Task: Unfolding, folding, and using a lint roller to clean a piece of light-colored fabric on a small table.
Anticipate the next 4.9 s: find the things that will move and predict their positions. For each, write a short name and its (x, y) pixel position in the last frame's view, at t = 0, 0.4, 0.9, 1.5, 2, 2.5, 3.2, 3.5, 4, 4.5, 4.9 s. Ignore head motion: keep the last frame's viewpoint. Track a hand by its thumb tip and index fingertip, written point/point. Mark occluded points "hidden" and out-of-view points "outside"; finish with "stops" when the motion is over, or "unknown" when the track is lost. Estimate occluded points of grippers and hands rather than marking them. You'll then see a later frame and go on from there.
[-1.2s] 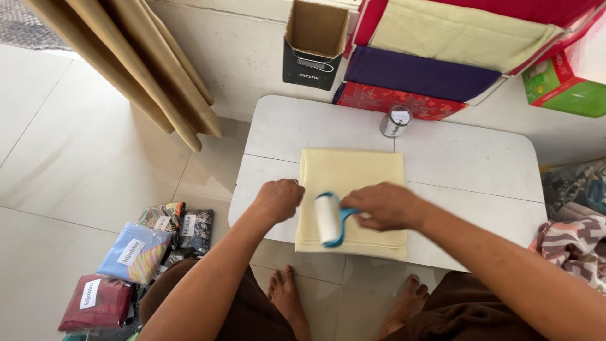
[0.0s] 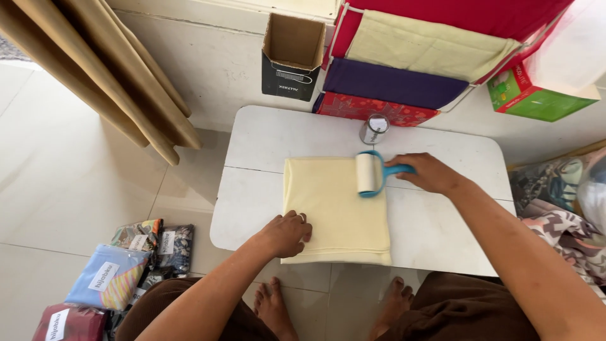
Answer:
blue-handled lint roller: (376, 173) (397, 161) (389, 247) (352, 232) (293, 232) (392, 219) (321, 190) (295, 188) (391, 176) (362, 190) (297, 173)
left hand: (299, 245)/(302, 240) (298, 235)/(301, 231) (282, 224)/(290, 219) (276, 215)/(282, 209) (265, 207)/(272, 202) (283, 229)/(288, 223) (299, 255)/(302, 247) (299, 256)/(302, 247) (296, 258)/(300, 247) stops
right hand: (397, 176)/(388, 168) (411, 177)/(409, 164) (397, 255)/(403, 249) (375, 238)/(365, 227) (316, 237)/(305, 227) (418, 223)/(409, 214) (338, 193)/(334, 187) (315, 187)/(308, 181) (414, 183)/(408, 174) (383, 193)/(376, 187) (320, 187)/(311, 177)

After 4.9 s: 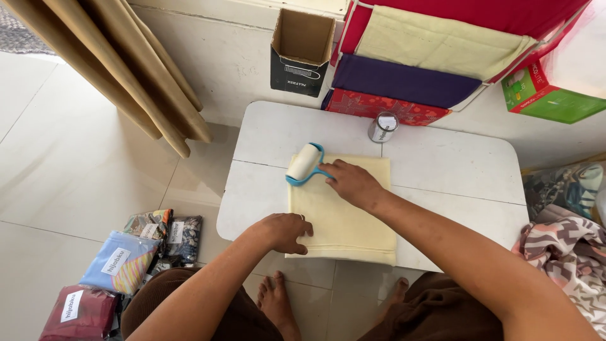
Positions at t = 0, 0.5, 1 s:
blue-handled lint roller: (308, 166) (368, 196) (393, 233)
left hand: (302, 250)/(308, 236) (303, 246)/(308, 233) (294, 215)/(300, 215)
right hand: (330, 180)/(321, 169) (391, 214)/(383, 198) (428, 235)/(414, 227)

